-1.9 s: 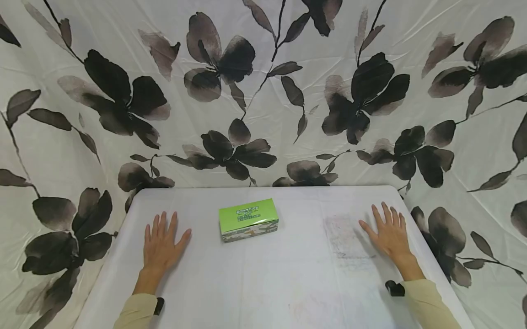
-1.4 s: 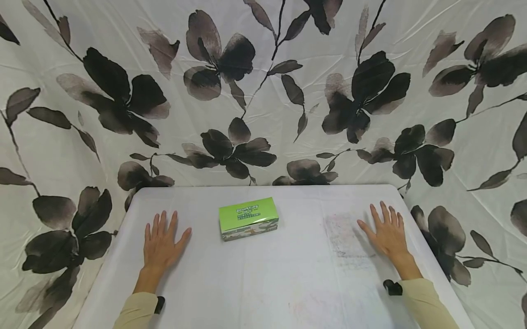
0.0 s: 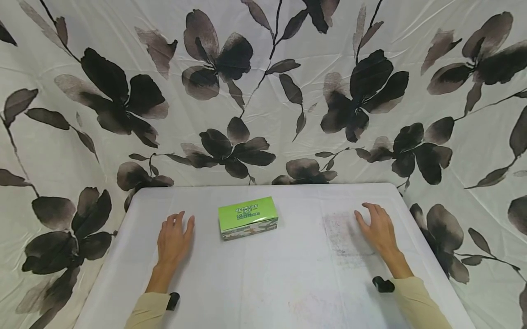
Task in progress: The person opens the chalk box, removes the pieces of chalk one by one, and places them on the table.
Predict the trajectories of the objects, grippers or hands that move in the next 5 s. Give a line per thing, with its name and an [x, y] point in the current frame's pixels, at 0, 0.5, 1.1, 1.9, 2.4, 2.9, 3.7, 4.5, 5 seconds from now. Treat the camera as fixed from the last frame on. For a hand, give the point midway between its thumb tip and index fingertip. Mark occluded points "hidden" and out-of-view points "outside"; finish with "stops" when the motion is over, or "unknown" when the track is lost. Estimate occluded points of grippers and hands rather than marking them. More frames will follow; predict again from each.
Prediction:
green cardboard chalk box: [248, 218] [248, 218] [248, 218] [251, 219] [260, 221] [269, 223] [274, 225] [276, 232] [279, 234]
left hand: [182, 214] [194, 211] [209, 210] [219, 210] [228, 211] [237, 212] [242, 214] [243, 221] [246, 222]
right hand: [350, 208] [340, 207] [326, 207] [311, 207] [300, 208] [290, 210] [289, 212] [291, 217] [294, 220]

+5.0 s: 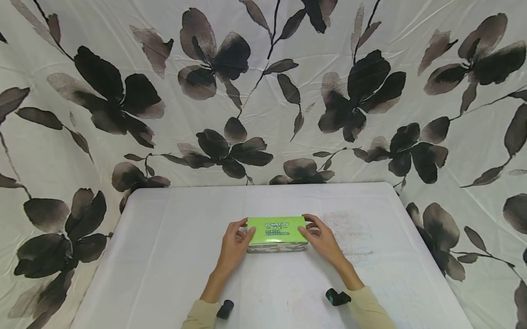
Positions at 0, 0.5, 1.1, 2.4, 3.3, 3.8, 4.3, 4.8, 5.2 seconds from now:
right hand: [292, 220] [286, 220] [271, 231] [272, 227] [299, 215] [296, 219] [296, 212] [295, 207] [293, 205]

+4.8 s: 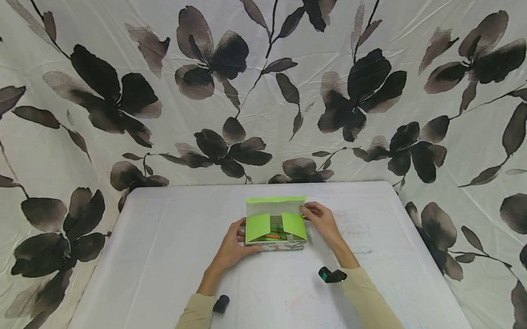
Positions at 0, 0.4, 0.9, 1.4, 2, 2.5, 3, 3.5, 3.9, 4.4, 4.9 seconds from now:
left hand: [248, 231] [248, 231] [248, 231] [248, 231] [247, 228] [247, 229] [248, 233] [243, 231] [236, 234] [234, 238] [236, 241]
right hand: [294, 206] [292, 204] [290, 207] [291, 210] [295, 208] [293, 219] [287, 230] [296, 228] [303, 231] [305, 233] [301, 236]

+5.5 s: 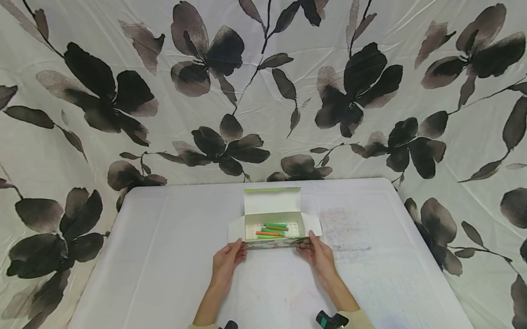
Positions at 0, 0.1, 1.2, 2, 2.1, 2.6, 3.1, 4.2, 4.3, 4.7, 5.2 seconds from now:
left hand: [236, 240] [235, 241] [232, 216] [238, 217] stops
right hand: [299, 235] [299, 234] [300, 233] [296, 237] [295, 236] [288, 226] [276, 220] [266, 233] stops

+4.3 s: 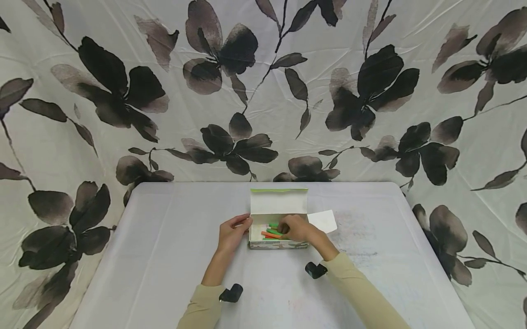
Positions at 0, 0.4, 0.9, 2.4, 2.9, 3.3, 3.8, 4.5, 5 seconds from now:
light green chalk stick: [276, 233] [277, 234] [277, 235] [308, 209] [329, 203] [344, 207] [345, 219] [345, 224] [345, 224]
right hand: [272, 234] [275, 235] [274, 235] [299, 209] [320, 202] [335, 206] [336, 217] [338, 221] [339, 210]

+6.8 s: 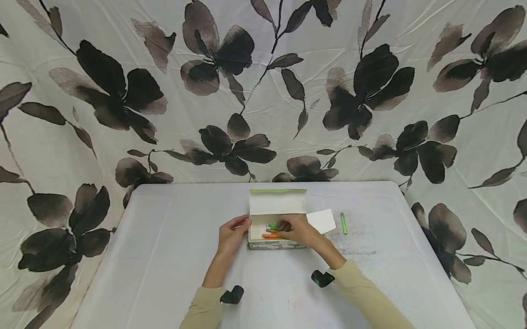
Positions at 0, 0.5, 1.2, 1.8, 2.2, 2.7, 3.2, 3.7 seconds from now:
orange chalk stick: [273, 235] [273, 235] [274, 235] [284, 221] [300, 213] [321, 205] [342, 206] [351, 215]
right hand: [268, 230] [265, 234] [266, 234] [279, 224] [293, 215] [313, 207] [334, 207] [342, 214]

